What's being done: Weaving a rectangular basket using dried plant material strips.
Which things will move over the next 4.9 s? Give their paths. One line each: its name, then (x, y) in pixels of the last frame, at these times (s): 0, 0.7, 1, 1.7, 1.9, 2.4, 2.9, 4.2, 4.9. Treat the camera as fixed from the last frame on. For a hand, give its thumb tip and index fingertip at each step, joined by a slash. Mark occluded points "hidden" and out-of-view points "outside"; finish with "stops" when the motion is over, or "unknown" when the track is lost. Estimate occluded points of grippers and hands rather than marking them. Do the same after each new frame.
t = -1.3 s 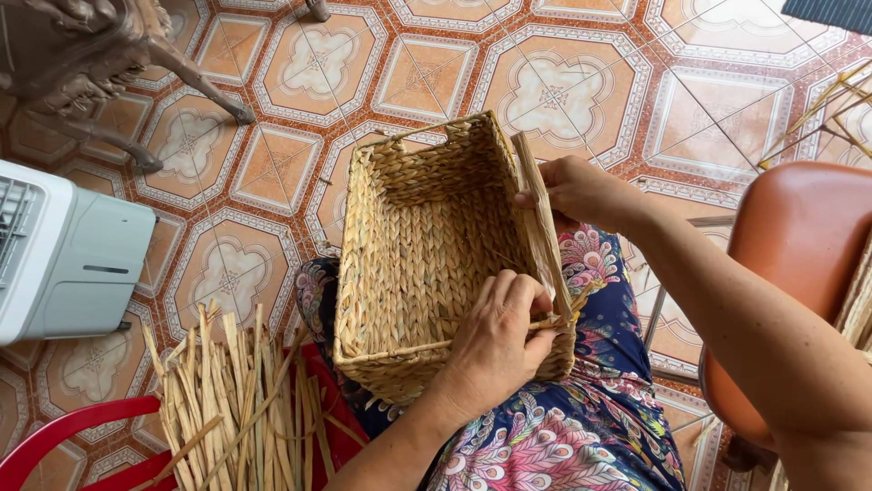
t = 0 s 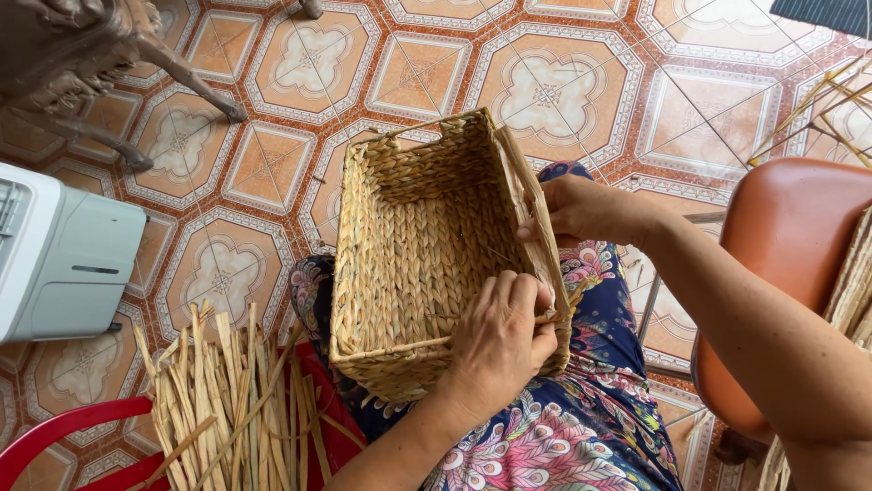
dried plant weaving strip: (531, 211) (536, 218) (533, 221) (520, 248) (543, 292) (638, 387) (673, 365) (652, 105) (601, 182)
left hand: (551, 325)/(538, 303) (550, 329)/(540, 304) (567, 332)/(551, 302) (558, 305)/(543, 312) (556, 308)/(537, 308) (557, 310)/(541, 310) (561, 330)/(557, 312) (552, 301)/(540, 296) (544, 307)/(534, 289)
right hand: (518, 235)/(541, 243) (514, 241)/(530, 245) (517, 248)/(531, 237) (569, 349)/(562, 330) (619, 369)/(613, 361) (614, 352)/(592, 329) (769, 390)/(725, 390) (678, 122)/(706, 58) (636, 100)/(643, 72)

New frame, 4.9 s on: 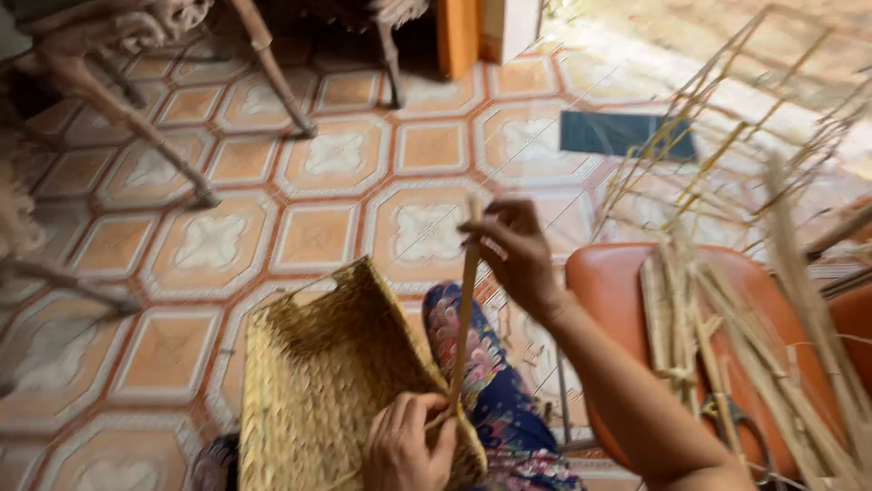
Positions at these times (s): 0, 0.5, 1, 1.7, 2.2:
dried plant weaving strip: (466, 300) (478, 312) (448, 321) (426, 345) (430, 356)
left hand: (452, 417)/(440, 402) (466, 432)/(450, 422) (465, 431)/(442, 414) (456, 438)/(445, 406) (449, 439)/(453, 419)
right hand: (473, 240)/(469, 223) (479, 230)/(467, 252) (427, 264)/(426, 293) (407, 334)/(413, 340) (425, 359)/(429, 350)

